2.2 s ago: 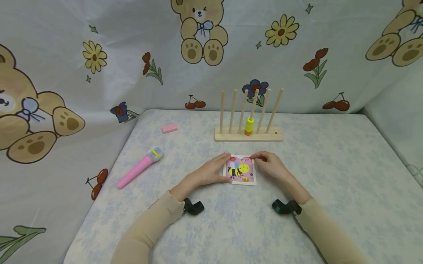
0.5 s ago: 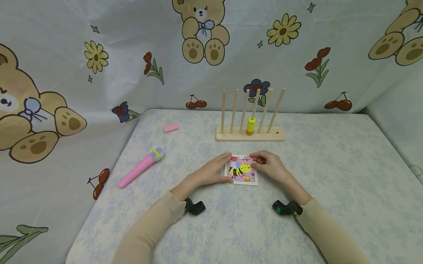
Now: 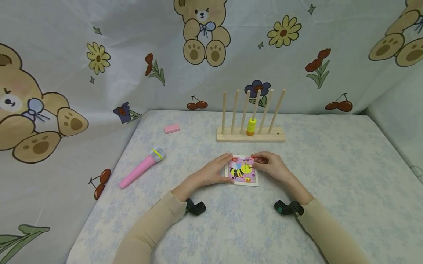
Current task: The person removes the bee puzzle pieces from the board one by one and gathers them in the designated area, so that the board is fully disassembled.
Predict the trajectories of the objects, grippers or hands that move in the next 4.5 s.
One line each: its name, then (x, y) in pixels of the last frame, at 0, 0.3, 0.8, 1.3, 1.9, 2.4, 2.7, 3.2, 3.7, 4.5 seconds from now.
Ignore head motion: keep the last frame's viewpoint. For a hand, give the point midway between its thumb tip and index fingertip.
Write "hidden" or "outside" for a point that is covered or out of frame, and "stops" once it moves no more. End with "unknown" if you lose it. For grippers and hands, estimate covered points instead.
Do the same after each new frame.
pink corner puzzle piece with bee antenna: (251, 161) (251, 160) (269, 146) (301, 148) (313, 159) (311, 160) stops
right hand: (255, 161) (256, 159) (274, 145) (307, 148) (321, 159) (316, 159) (316, 159) (309, 148) (258, 168) (255, 170)

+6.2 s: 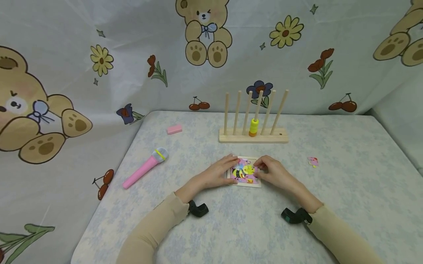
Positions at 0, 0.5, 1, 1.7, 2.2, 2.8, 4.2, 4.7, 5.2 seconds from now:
yellow and pink puzzle piece with bee face: (251, 170) (251, 170) (250, 170) (254, 164) (303, 164) (316, 173) stops
right hand: (258, 171) (257, 170) (256, 170) (261, 166) (308, 165) (325, 175) (260, 175) (258, 179) (258, 180)

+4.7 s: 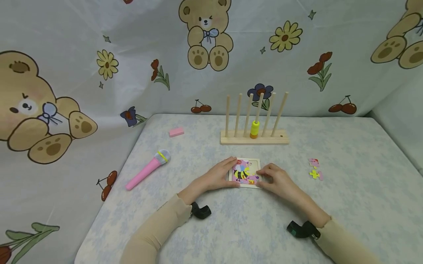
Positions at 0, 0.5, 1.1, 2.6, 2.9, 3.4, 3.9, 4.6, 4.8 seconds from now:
pink corner puzzle piece with honey pot: (253, 181) (253, 181) (253, 181) (253, 181) (253, 181) (253, 180) (253, 180) (277, 174) (297, 175)
right hand: (259, 180) (259, 181) (260, 181) (259, 180) (258, 180) (259, 180) (258, 179) (283, 175) (303, 177)

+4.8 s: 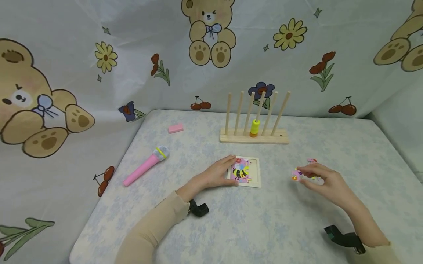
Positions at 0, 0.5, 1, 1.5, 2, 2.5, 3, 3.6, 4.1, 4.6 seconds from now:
pink corner puzzle piece with honey pot: (297, 175) (316, 189) (318, 190) stops
right hand: (302, 178) (323, 190) (324, 193) (325, 191) (281, 163) (254, 163) (253, 164) (253, 164) (252, 164) (249, 163)

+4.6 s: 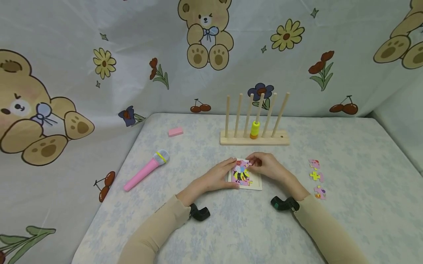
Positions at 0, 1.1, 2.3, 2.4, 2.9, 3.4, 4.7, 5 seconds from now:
pink edge puzzle piece with wing tip: (247, 163) (277, 154) (294, 165) stops
right hand: (250, 166) (283, 156) (301, 161) (297, 160) (254, 171) (251, 172) stops

